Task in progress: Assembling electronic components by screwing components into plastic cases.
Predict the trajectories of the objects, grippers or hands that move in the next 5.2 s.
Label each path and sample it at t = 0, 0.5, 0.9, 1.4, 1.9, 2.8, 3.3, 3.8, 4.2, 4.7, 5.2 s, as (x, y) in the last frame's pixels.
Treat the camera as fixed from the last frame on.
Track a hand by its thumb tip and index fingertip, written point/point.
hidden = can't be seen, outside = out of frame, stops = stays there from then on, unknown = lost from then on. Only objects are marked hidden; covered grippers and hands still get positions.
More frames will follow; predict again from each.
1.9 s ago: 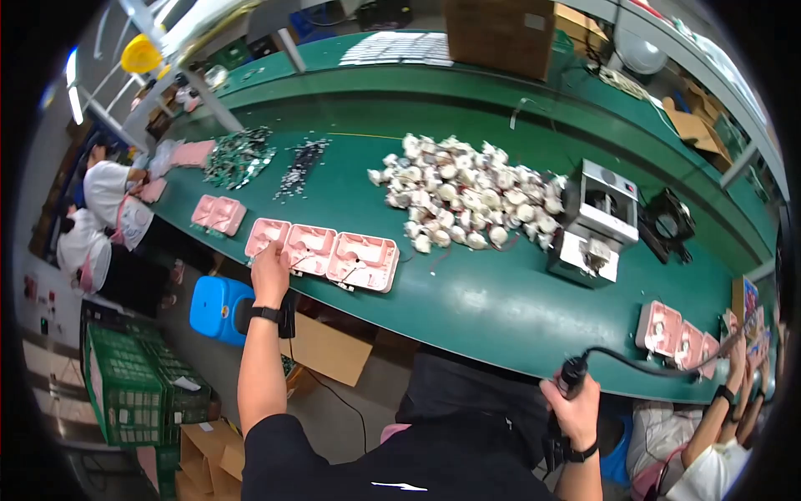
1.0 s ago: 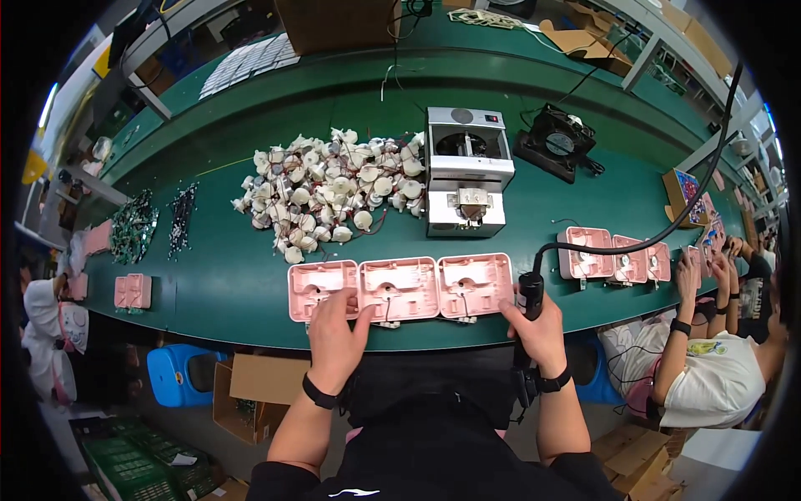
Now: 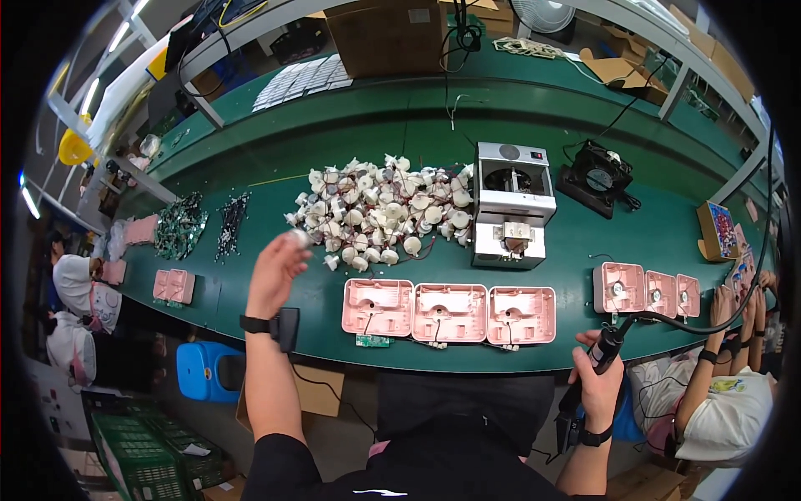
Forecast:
black electric screwdriver: (591, 371) (603, 363) (608, 366) (620, 360) (618, 358) (636, 285) (568, 190) (640, 300) (647, 349) (619, 335) (586, 310)
small white motor with wires: (298, 239) (281, 255) (285, 285) (398, 339) (451, 374) (448, 405) (434, 417) (480, 373) (508, 321) (511, 316) (513, 317)
left hand: (291, 240)/(297, 232) (274, 257)/(283, 243) (272, 281)/(286, 271) (407, 346)/(419, 334) (458, 385)/(463, 366) (457, 415)/(472, 395) (437, 420)/(448, 410) (483, 386)/(489, 365) (506, 334)/(513, 314) (508, 328)/(516, 305) (510, 329)/(517, 305)
right hand: (576, 352)/(587, 335) (585, 351)/(592, 339) (596, 352)/(603, 343) (617, 345)/(626, 334) (597, 352)/(614, 331) (621, 269)/(623, 251) (550, 166)/(551, 169) (643, 279)/(633, 264) (644, 342)/(642, 320) (602, 330)/(609, 306) (553, 305)/(570, 287)

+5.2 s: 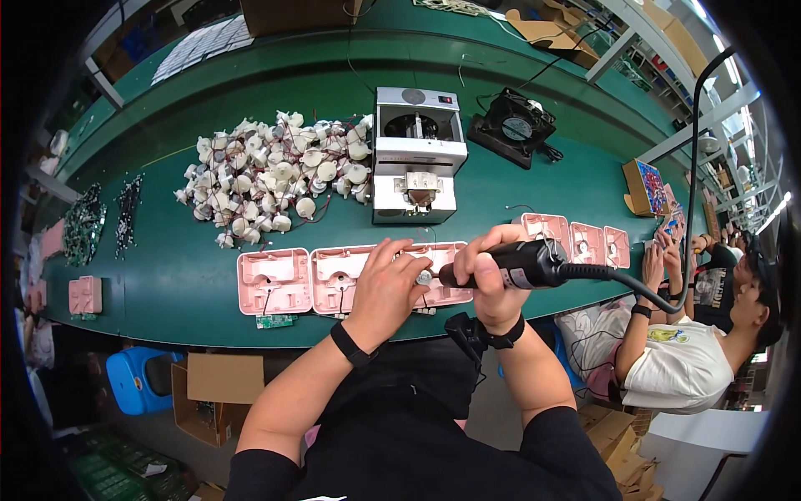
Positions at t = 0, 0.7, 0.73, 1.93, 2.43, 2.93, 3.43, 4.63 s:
black electric screwdriver: (508, 267) (516, 160) (506, 158) (494, 241) (495, 177) (553, 279) (557, 302) (536, 334)
small white motor with wires: (305, 207) (305, 207) (305, 207) (305, 207) (305, 207) (317, 203) (307, 200) (343, 285)
left hand: (423, 290)/(427, 264) (425, 299)/(422, 263) (425, 303)/(421, 266) (425, 321)/(425, 278) (337, 268)/(327, 229) (322, 219)/(316, 195) (311, 203)/(299, 188) (340, 299)/(349, 279)
right hand: (468, 263)/(487, 241) (489, 130)/(492, 129) (485, 130)/(487, 130) (458, 231)/(466, 212) (473, 151)/(474, 151) (544, 273)/(536, 242) (549, 305)/(541, 267) (527, 347)/(515, 293)

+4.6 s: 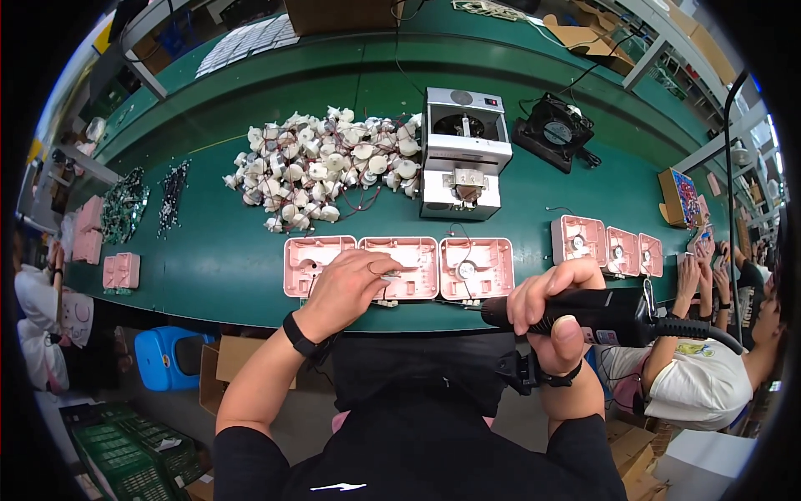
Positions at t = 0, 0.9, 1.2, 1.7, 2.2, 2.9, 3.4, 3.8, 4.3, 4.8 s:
black electric screwdriver: (573, 316) (444, 242) (431, 226) (412, 215) (471, 236) (533, 140) (605, 239) (545, 272) (486, 251) (486, 236)
pink plastic case: (317, 264) (317, 264) (317, 264) (317, 264) (317, 264) (317, 264) (325, 266) (370, 259) stops
pink plastic case: (399, 268) (399, 268) (399, 268) (399, 268) (399, 268) (399, 268) (406, 266) (451, 263) stops
pink plastic case: (476, 268) (476, 268) (476, 268) (476, 268) (476, 268) (476, 268) (485, 265) (501, 268) (520, 271) (520, 271)
small white motor with wires: (389, 272) (390, 268) (389, 267) (390, 267) (387, 268) (388, 268) (393, 269) (441, 266) hidden hidden
left hand: (385, 285)/(396, 266) (388, 275)/(394, 256) (388, 274)/(393, 253) (384, 272)/(391, 249) (383, 275)/(392, 254) (372, 295)/(368, 263) (381, 304)/(375, 271) (428, 299)/(418, 256) (436, 303)/(424, 255) (435, 301)/(427, 255)
right hand: (565, 325)/(555, 279) (396, 243)/(414, 219) (379, 231)/(397, 214) (363, 221)/(378, 225) (414, 225)/(427, 216) (502, 114)/(504, 122) (613, 214)/(593, 203) (514, 267)/(516, 237) (439, 252)/(459, 226) (455, 228)/(467, 209)

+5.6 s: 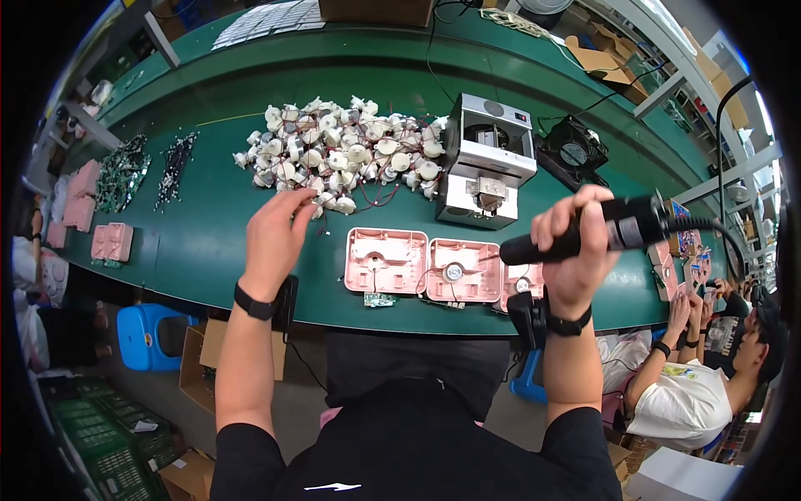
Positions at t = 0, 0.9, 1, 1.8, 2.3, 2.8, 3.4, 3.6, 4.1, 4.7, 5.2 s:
black electric screwdriver: (588, 230) (601, 318) (601, 318) (581, 319) (534, 298) (434, 229) (533, 231) (578, 188) (517, 209) (393, 224) (383, 218)
pink plastic case: (464, 271) (464, 271) (464, 271) (464, 271) (464, 271) (464, 271) (464, 271) (464, 271) (457, 272) (446, 271) (446, 271)
small white motor with wires: hidden (293, 152) (303, 188) (376, 270) (373, 260) (371, 262) (370, 264) (371, 262) (374, 261) hidden hidden
left hand: (319, 214)/(314, 198) (296, 160)/(304, 133) (300, 190)/(309, 167) (370, 282)/(383, 254) (373, 268)/(385, 236) (377, 270)/(389, 234) (364, 276)/(359, 239) (357, 287)/(341, 255) (353, 282)/(345, 254) (356, 281)/(351, 252) (360, 282)/(355, 255)
right hand: (590, 204)/(578, 197) (603, 322)/(588, 281) (602, 322)/(587, 281) (580, 326)/(567, 282) (517, 302)/(508, 251) (389, 224)/(403, 207) (498, 204)/(504, 190) (566, 157)/(566, 151) (506, 179)/(504, 171) (350, 228)/(364, 205) (345, 222)/(359, 204)

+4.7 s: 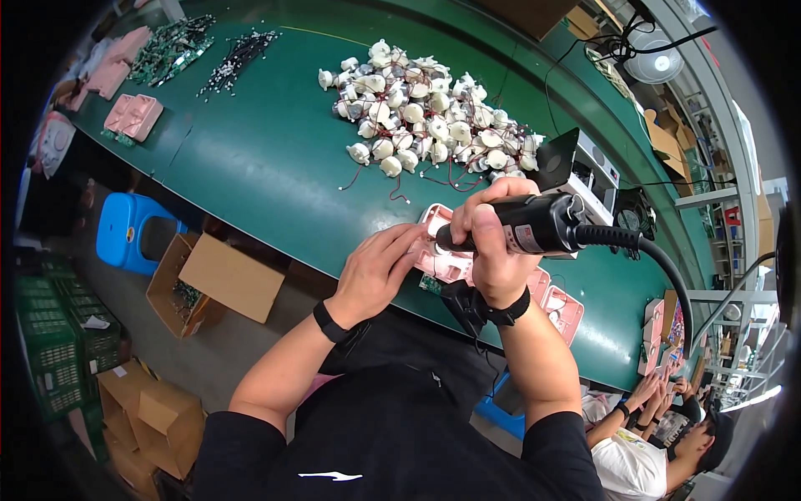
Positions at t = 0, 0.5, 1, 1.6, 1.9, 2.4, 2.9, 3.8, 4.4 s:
black electric screwdriver: (516, 225) (508, 216) (599, 352) (562, 375) (598, 366) (625, 355) (620, 371) (569, 335) (566, 362)
pink plastic case: (446, 245) (447, 245) (452, 248) (467, 267) (546, 291) (601, 281) stops
pink plastic case: (523, 283) (523, 283) (525, 288) (538, 302) (588, 316) (624, 308) (631, 306) stops
pink plastic case: (561, 314) (561, 314) (561, 318) (556, 323) (599, 329) (631, 325) (648, 331) stops
small white motor with wires: (553, 316) (553, 316) (554, 316) (543, 318) (590, 326) (626, 323) (640, 331) stops
small white motor with wires: hidden hidden (517, 286) (537, 303) (583, 314) (619, 304) (626, 306) stops
small white motor with wires: hidden hidden (446, 245) (468, 267) (549, 295) (602, 279) stops
left hand: (414, 256)/(422, 225) (416, 258)/(424, 229) (399, 253)/(404, 227) (408, 268)/(411, 245) (491, 309)/(503, 274) (562, 300)/(572, 265) (496, 300)/(506, 270) (158, 118)/(134, 116) (140, 119)/(135, 126)
right hand: (471, 209)/(490, 192) (471, 201)/(487, 189) (596, 336)/(597, 335) (562, 354)/(565, 352) (601, 348)/(599, 351) (632, 332)/(627, 337) (628, 352)/(621, 352) (582, 311)/(569, 312) (585, 340)/(575, 343)

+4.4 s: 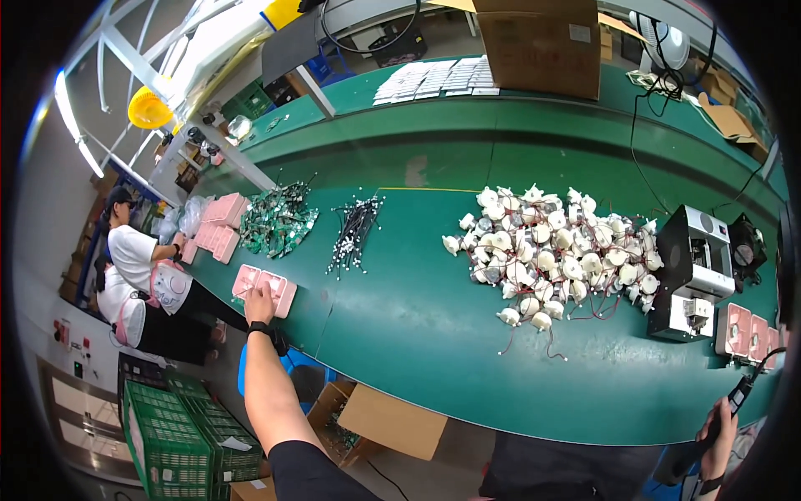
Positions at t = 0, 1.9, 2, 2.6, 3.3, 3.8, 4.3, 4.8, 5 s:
black electric screwdriver: (711, 428) (746, 380) (747, 382) (743, 393) (742, 392) (744, 386) (746, 390) (775, 314) (762, 287)
pink plastic case: (249, 283) (613, 381) stops
pink plastic case: (278, 294) (663, 389) stops
small white motor with wires: (508, 317) (508, 317) (508, 317) (490, 342) (505, 350) (647, 398) (650, 386) stops
left hand: (267, 284)/(263, 289) (619, 395)/(607, 377) (601, 381)/(588, 365) (497, 345)/(489, 326) (492, 339)/(500, 332) (638, 407)/(649, 389) (640, 395)/(657, 376) stops
right hand: (726, 399)/(719, 405) (748, 365)/(749, 358) (748, 366)/(750, 358) (744, 380)/(748, 369) (741, 376)/(745, 366) (739, 374)/(745, 363) (741, 378)/(746, 368) (777, 282)/(770, 285) (761, 253)/(754, 263)

